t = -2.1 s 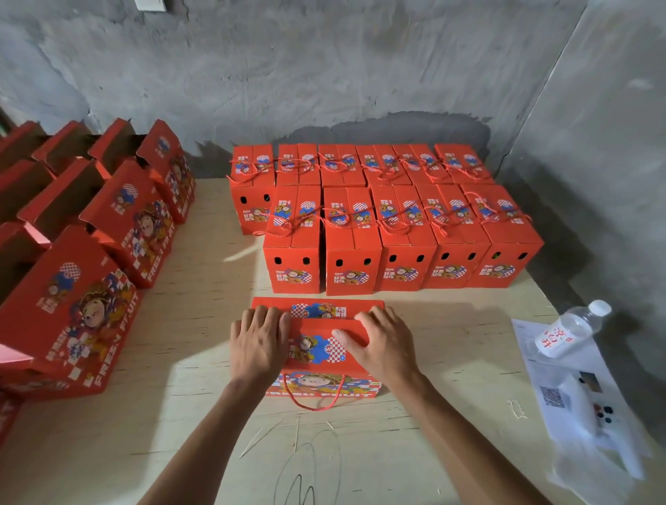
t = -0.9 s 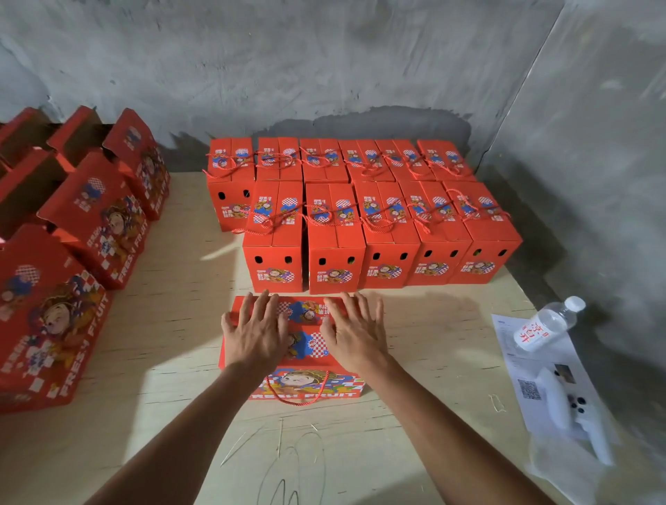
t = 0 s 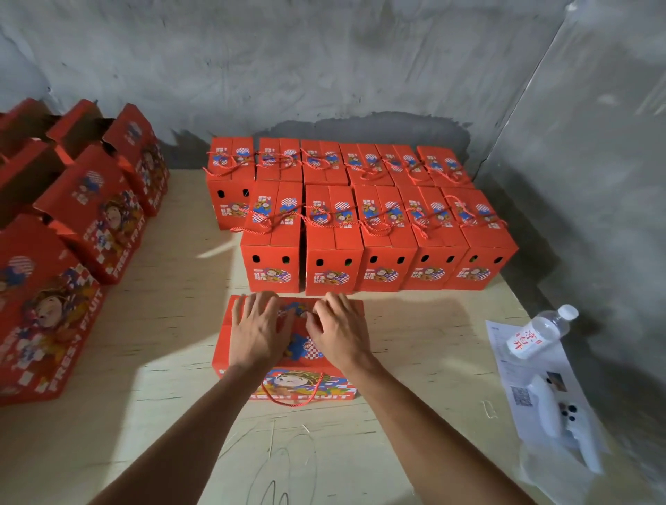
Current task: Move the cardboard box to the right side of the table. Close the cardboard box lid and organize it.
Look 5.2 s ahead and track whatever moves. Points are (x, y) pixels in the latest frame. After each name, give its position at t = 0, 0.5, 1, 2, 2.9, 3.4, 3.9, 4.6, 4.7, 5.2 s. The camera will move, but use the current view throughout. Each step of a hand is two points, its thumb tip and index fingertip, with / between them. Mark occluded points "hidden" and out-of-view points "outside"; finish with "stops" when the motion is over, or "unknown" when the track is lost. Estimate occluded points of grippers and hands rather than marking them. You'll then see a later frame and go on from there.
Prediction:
red cardboard fruit box: (290, 348) (292, 349) (295, 346) (296, 351) (264, 379) (268, 378) (269, 380) (257, 376) (249, 362) (190, 233)
left hand: (291, 311)/(280, 308) (286, 327)/(277, 335) (283, 312)/(279, 318) (273, 307)/(250, 288) (193, 302)/(203, 318) (235, 329)/(240, 318) (222, 314)/(237, 313) (131, 292)/(139, 286) (94, 280)/(85, 267) outside
right hand: (312, 311)/(323, 315) (315, 320)/(325, 332) (310, 308)/(318, 317) (300, 303)/(338, 321) (246, 312)/(273, 321) (298, 357)/(294, 369) (312, 369)/(305, 374) (186, 274)/(180, 269) (179, 252)/(173, 248) (175, 164)/(163, 164)

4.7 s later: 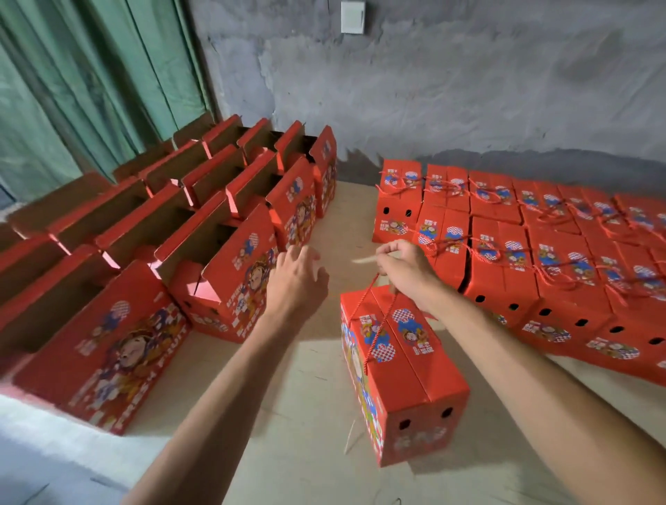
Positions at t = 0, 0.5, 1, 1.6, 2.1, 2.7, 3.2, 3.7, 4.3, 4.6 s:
red cardboard fruit box: (402, 373) (364, 241) (378, 260) stops
red cardboard fruit box: (219, 271) (231, 281) (245, 288) (307, 346) (383, 387) (436, 407) (435, 407) (433, 413) (431, 420) (435, 414)
left hand: (320, 267)/(314, 255) (254, 218)/(247, 220) (264, 244)/(255, 248) (315, 337)/(320, 340) (413, 411)/(402, 421) outside (388, 422)/(387, 387) (387, 373)/(381, 352) (427, 419)/(408, 377) (430, 406)/(406, 369)
right hand: (382, 259)/(378, 255) (378, 183)/(370, 181) (379, 193)/(374, 198) (336, 304)/(366, 312) (419, 398)/(445, 407) (540, 428)/(536, 442) (537, 454)/(522, 419) (535, 426)/(562, 401) (481, 437)/(519, 401) (478, 426)/(517, 400)

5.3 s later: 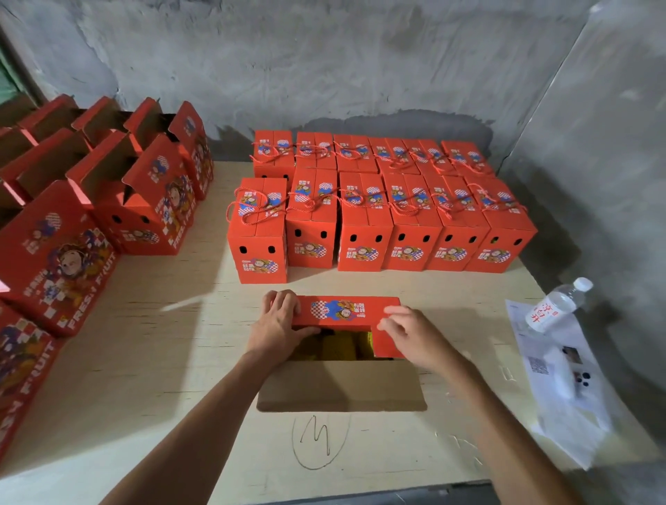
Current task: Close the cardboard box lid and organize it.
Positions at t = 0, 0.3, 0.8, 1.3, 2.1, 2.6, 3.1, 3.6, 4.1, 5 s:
red cardboard fruit box: (341, 349) (335, 353) (335, 354) (336, 351) (336, 344) (335, 344) (336, 345) (331, 360) (331, 368) (334, 373)
left hand: (319, 327)/(296, 311) (299, 323)/(267, 303) (292, 340)/(303, 338) (267, 390)/(277, 349) (307, 328)/(303, 329) (316, 315)/(308, 319) (325, 315)/(312, 292) (297, 304)/(279, 284) (296, 338)/(285, 362) (338, 328)/(332, 321)
right hand: (387, 318)/(379, 324) (382, 336)/(380, 308) (382, 341)/(379, 319) (405, 401)/(394, 353) (377, 323)/(378, 327) (359, 309)/(364, 313) (349, 309)/(351, 297) (355, 307)/(364, 320) (345, 327)/(349, 335) (314, 290)/(326, 309)

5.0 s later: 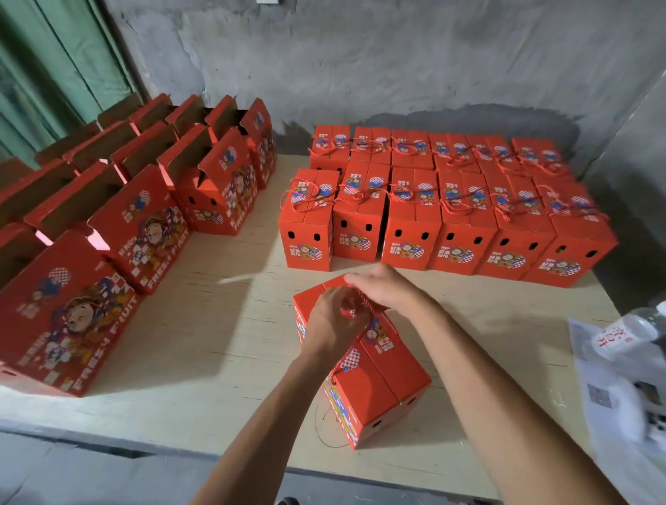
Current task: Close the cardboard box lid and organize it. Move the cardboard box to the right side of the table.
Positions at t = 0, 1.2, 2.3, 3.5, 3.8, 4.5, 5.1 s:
red cardboard fruit box: (361, 359) (294, 259) (263, 172) (286, 153) stops
red cardboard fruit box: (211, 183) (211, 183) (208, 175) (230, 219) (226, 249) (367, 308) (384, 320)
left hand: (365, 314)/(360, 307) (278, 236)/(272, 229) (235, 138)/(234, 137) (239, 179)/(233, 179) (243, 227)/(239, 222) (392, 304)/(397, 295) (402, 329)/(393, 347)
right hand: (347, 275)/(356, 294) (269, 178)/(260, 179) (252, 100)/(249, 102) (247, 157)/(248, 166) (263, 202)/(264, 210) (435, 282)/(424, 301) (426, 314)/(424, 323)

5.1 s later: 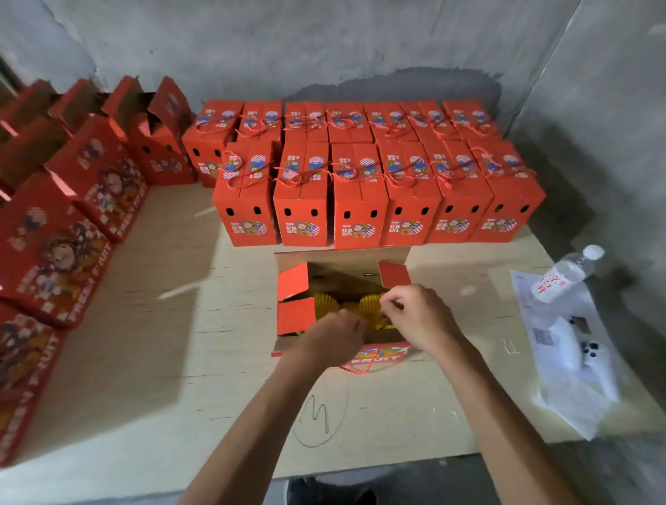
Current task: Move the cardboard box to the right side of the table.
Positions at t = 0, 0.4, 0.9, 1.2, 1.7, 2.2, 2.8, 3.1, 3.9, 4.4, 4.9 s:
red cardboard fruit box: (346, 309) (345, 312) (345, 316) (344, 312) (346, 321) (346, 318) (344, 321) (342, 322) (344, 324) (345, 318) (346, 318)
left hand: (364, 321)/(358, 340) (321, 322)/(295, 294) (305, 303)/(292, 286) (285, 282)/(283, 281) (323, 303)/(293, 283) (322, 297)/(302, 285) (323, 299)/(294, 279) (284, 278)/(270, 283) (298, 309)/(303, 310) (259, 323)/(289, 311) (312, 293)/(294, 268)
right hand: (386, 301)/(385, 310) (365, 309)/(372, 302) (393, 291)/(403, 273) (400, 284)/(411, 270) (373, 309)/(399, 273) (369, 297)/(398, 271) (383, 299)/(390, 300) (382, 297)/(387, 290) (390, 296)/(388, 289) (428, 324)/(404, 301) (385, 285)/(396, 271)

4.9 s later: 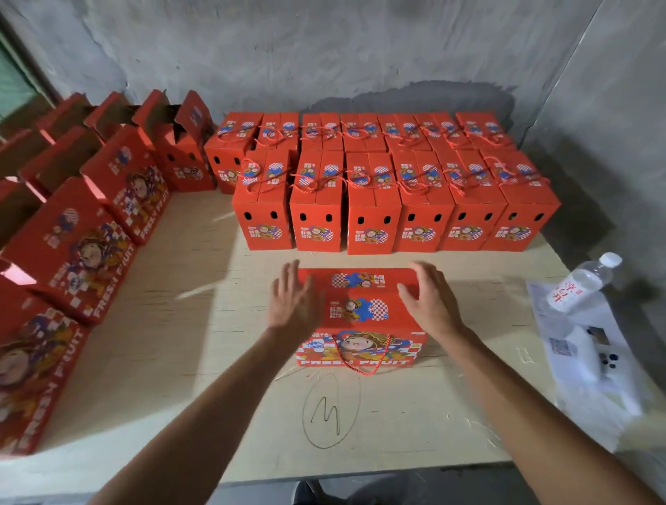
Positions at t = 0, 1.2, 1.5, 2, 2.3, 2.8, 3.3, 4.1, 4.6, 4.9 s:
red cardboard fruit box: (360, 317) (355, 313) (357, 313) (369, 320) (360, 335) (332, 335) (328, 337) (331, 340) (327, 345) (295, 349)
left hand: (326, 293)/(309, 269) (352, 277)/(339, 271) (347, 274)/(340, 273) (343, 292)/(321, 274) (348, 303)/(313, 299) (330, 290)/(301, 287) (308, 263)/(304, 272) (290, 335)/(290, 350) (280, 284)/(297, 279) (244, 266)/(260, 265)
right hand: (398, 287)/(409, 274) (376, 270)/(386, 273) (373, 265)/(388, 280) (397, 283)/(410, 307) (394, 300)/(404, 314) (372, 312)/(360, 337) (350, 254)/(351, 244) (307, 299)/(309, 289) (292, 286)/(282, 294) (261, 249)/(257, 263)

